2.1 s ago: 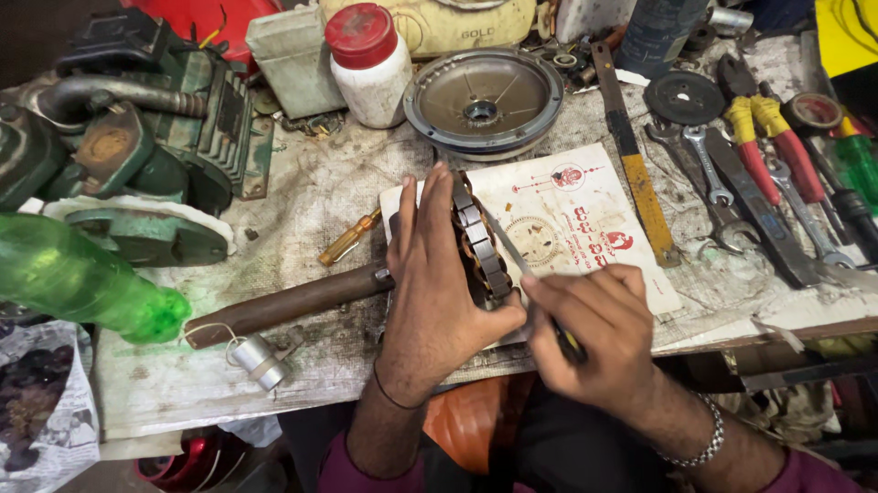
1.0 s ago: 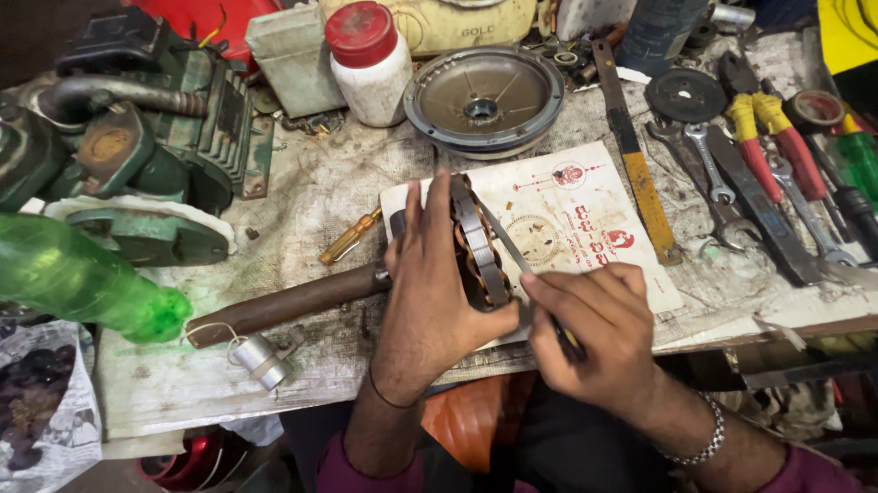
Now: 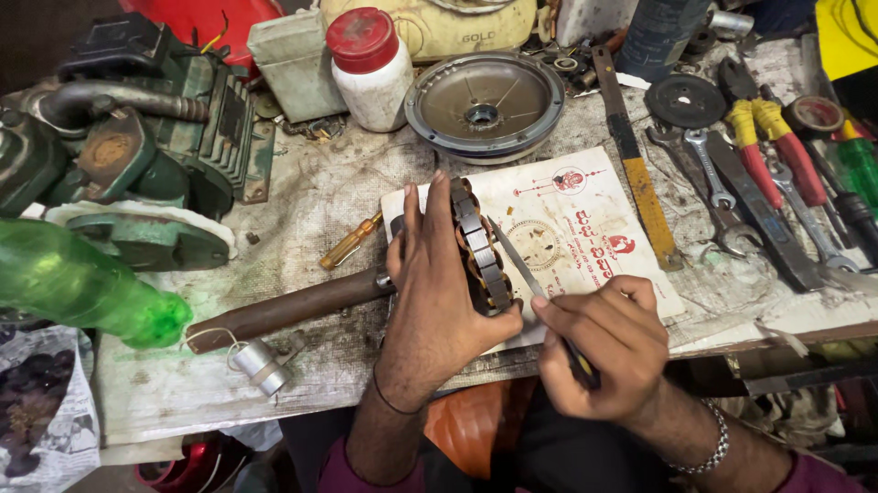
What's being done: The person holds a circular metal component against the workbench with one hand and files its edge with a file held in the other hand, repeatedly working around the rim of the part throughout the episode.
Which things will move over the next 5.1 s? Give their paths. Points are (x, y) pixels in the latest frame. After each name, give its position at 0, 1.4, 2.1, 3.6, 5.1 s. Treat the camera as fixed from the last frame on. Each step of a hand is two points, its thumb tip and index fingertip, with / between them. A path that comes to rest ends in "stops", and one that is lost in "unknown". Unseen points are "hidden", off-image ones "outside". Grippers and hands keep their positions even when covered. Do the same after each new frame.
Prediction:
flat file with black and yellow handle: (543, 301) (543, 302) (531, 286) (542, 302) (539, 295)
left hand: (521, 311)/(436, 176) (524, 304)/(455, 181) (516, 302)/(447, 179) (523, 311)/(451, 178) (521, 307)/(443, 173)

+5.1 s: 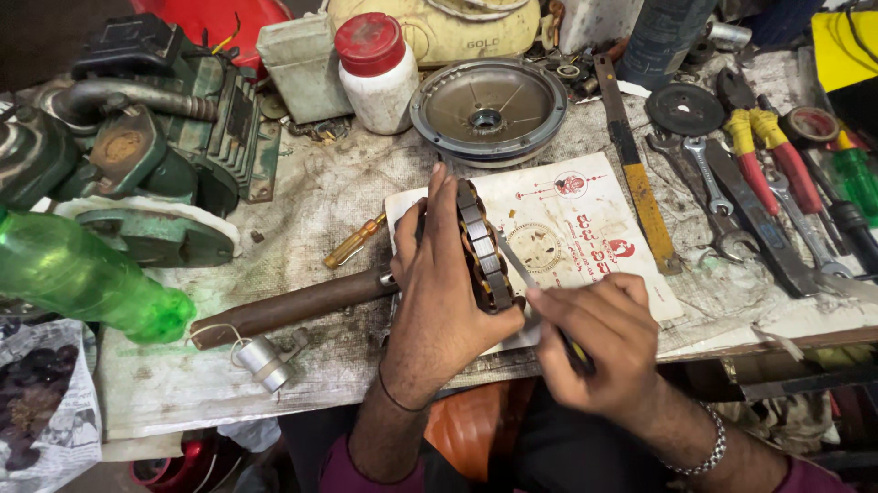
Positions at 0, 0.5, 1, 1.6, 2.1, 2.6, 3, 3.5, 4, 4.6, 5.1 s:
flat file with black and yellow handle: (539, 297) (542, 303) (531, 283) (545, 304) (553, 318) (537, 293) (541, 291) (548, 301) (555, 310) stops
right hand: (550, 325)/(537, 290) (552, 326)/(537, 295) (547, 314)/(531, 284) (563, 334)/(544, 299) (568, 340)/(545, 309) (559, 321)/(540, 290) (567, 325)/(546, 291) (571, 327)/(552, 294) (574, 335)/(551, 300) (570, 335)/(548, 300) (567, 337)/(548, 299)

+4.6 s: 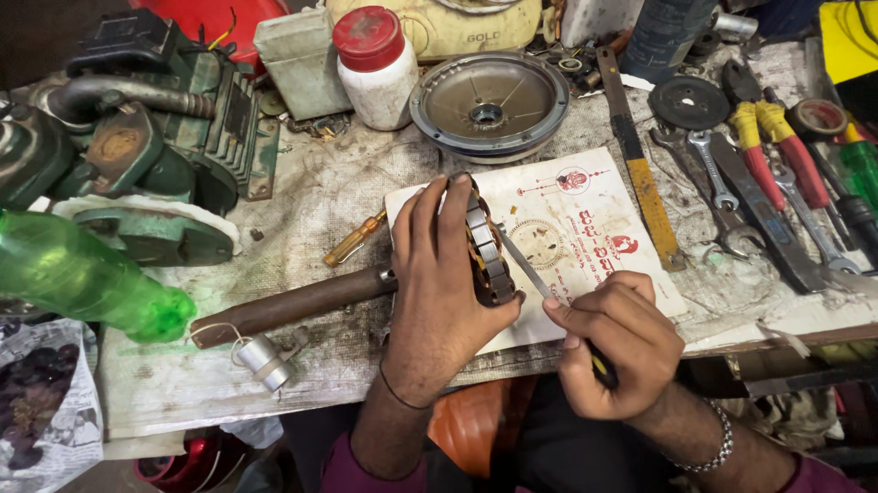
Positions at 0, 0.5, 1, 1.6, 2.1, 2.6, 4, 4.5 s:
flat file with black and yellow handle: (556, 305) (553, 305) (543, 290) (554, 300) (549, 294) (548, 294) (540, 286) (557, 309)
right hand: (572, 332)/(550, 298) (570, 335)/(550, 296) (562, 320)/(546, 290) (573, 324)/(551, 290) (567, 322)/(548, 291) (576, 327)/(554, 293) (565, 313)/(543, 283) (576, 334)/(552, 301)

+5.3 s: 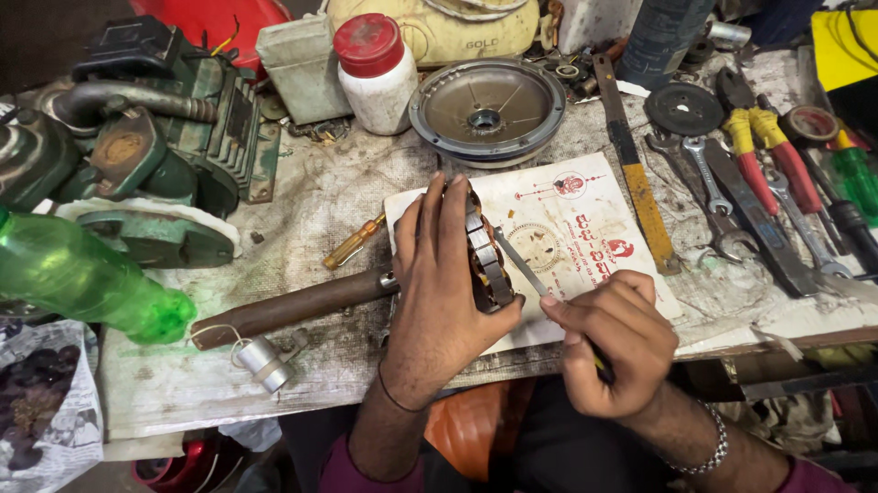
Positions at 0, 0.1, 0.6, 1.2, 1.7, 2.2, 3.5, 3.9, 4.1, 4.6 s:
flat file with black and yellow handle: (553, 304) (543, 295) (533, 276) (530, 267) (531, 270) (529, 280) (539, 297) (527, 279) (532, 288) (538, 294)
right hand: (572, 333)/(547, 295) (566, 321)/(543, 289) (538, 306)/(536, 273) (539, 303)/(534, 270) (540, 303)/(537, 269) (535, 308)/(529, 277) (546, 319)/(538, 293) (537, 314)/(531, 284) (542, 315)/(535, 286) (545, 317)/(536, 288)

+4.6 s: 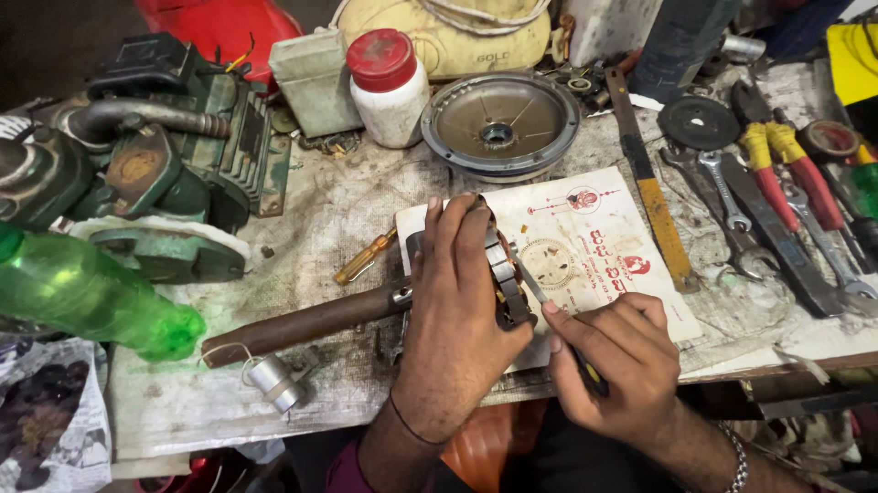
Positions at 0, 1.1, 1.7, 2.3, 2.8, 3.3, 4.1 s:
flat file with black and yellow handle: (551, 310) (563, 319) (559, 313) (557, 315) (563, 315) (550, 293) (550, 289)

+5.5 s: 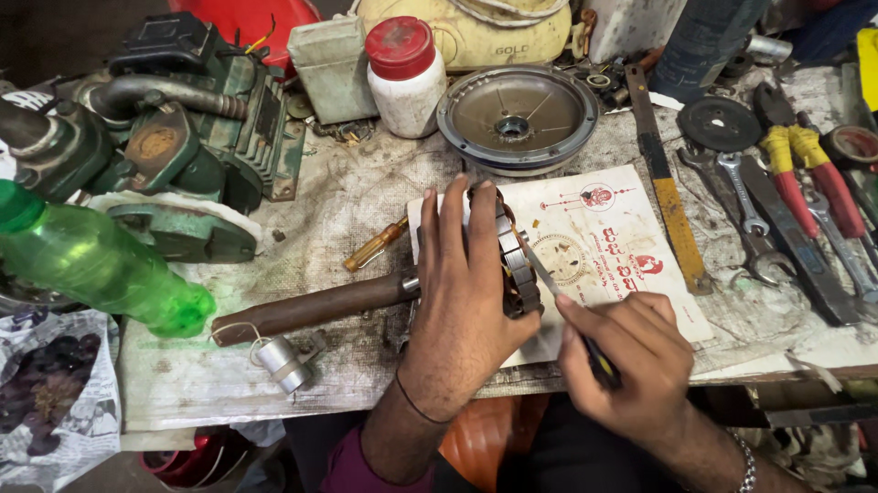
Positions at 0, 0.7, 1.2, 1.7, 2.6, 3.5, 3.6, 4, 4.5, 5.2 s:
flat file with black and yellow handle: (564, 303) (562, 300) (570, 313) (566, 312) (556, 288) (555, 287) (553, 285) (570, 310) (553, 290) (567, 313)

